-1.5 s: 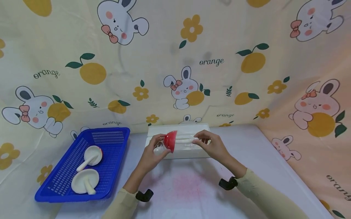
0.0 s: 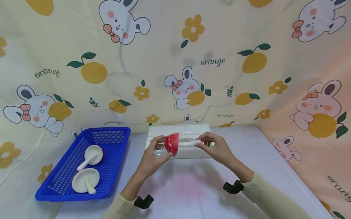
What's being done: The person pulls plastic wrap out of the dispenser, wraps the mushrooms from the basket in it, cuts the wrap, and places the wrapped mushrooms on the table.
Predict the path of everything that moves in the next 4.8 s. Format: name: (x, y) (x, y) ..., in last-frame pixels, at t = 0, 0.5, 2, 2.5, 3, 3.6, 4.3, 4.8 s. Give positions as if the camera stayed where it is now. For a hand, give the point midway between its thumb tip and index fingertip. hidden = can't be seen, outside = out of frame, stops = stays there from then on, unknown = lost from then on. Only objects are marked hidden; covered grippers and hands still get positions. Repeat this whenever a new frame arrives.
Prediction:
red-capped toy mushroom: (176, 144) (178, 160) (180, 163) (182, 165) (182, 165) (185, 163) stops
clear plastic wrap sheet: (183, 144) (183, 157) (183, 160) (185, 161) (185, 161) (167, 162) stops
left hand: (173, 145) (173, 163) (177, 165) (179, 166) (179, 161) (190, 147) (200, 142) (213, 143)
right hand: (199, 143) (199, 163) (199, 166) (206, 162) (213, 146) stops

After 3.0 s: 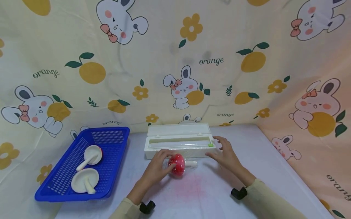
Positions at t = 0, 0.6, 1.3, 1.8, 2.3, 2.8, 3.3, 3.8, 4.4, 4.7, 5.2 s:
green cutter slider: (211, 145) (211, 145) (211, 145) (211, 145) (211, 145) (211, 145) (211, 146) (209, 146) (205, 146) (198, 146) (180, 146)
left hand: (179, 160) (189, 147) (199, 141) (212, 143) (213, 145) (213, 146) (213, 146) (210, 146) (206, 147) (197, 147) (180, 148)

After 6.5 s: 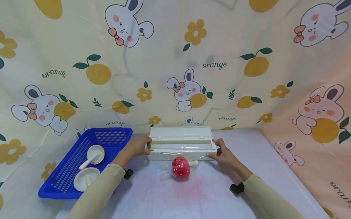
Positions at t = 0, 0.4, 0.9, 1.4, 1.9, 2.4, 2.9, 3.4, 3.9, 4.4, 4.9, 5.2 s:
left hand: (151, 150) (151, 149) (162, 151) (167, 154) (173, 165) (174, 162) (174, 162) (174, 162) (176, 161) (175, 163) (176, 161) (177, 160)
right hand: (213, 148) (213, 149) (213, 149) (212, 154) (211, 155) (206, 166) (198, 168) (193, 168) (195, 168) (196, 165) (195, 174) (195, 173)

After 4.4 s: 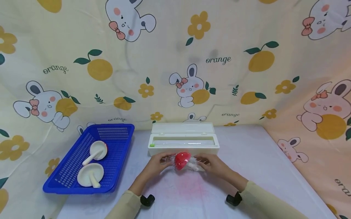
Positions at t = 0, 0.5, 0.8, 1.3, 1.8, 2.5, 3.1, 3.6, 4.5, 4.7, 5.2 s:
left hand: (177, 159) (178, 157) (179, 157) (177, 155) (182, 157) (177, 152) stops
right hand: (199, 161) (198, 171) (198, 170) (199, 165) (198, 165) (198, 163) stops

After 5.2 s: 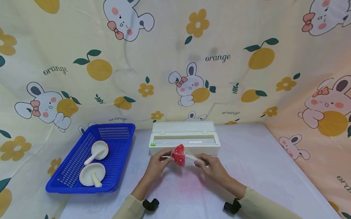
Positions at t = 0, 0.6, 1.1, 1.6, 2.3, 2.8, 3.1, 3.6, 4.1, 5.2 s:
red-capped toy mushroom: (182, 156) (183, 158) (183, 159) (184, 160) (184, 160) (188, 161) (201, 149) (220, 132) (227, 129) (225, 132)
clear plastic wrap sheet: (184, 156) (185, 158) (185, 160) (186, 160) (185, 161) (190, 162) (201, 150) (219, 134) (226, 131) (225, 133)
left hand: (177, 153) (177, 153) (178, 154) (178, 153) (179, 154) (182, 152) (176, 151) (163, 143) stops
right hand: (198, 160) (198, 162) (199, 164) (198, 165) (199, 166) (203, 172) (213, 162) (230, 146) (236, 142) (234, 143)

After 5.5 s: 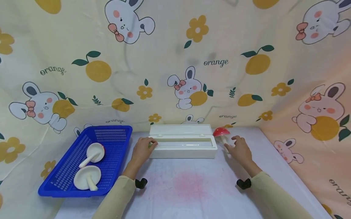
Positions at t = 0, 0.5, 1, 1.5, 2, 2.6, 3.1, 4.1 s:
clear plastic wrap sheet: (182, 145) (182, 145) (181, 144) (181, 143) (181, 141) (181, 138) (182, 133) (183, 124)
left hand: (161, 143) (161, 141) (161, 141) (161, 143) (160, 140) (159, 132) (158, 125) (157, 110)
right hand: (231, 142) (213, 143) (206, 145) (209, 141) (209, 137) (210, 131) (213, 125) (215, 109)

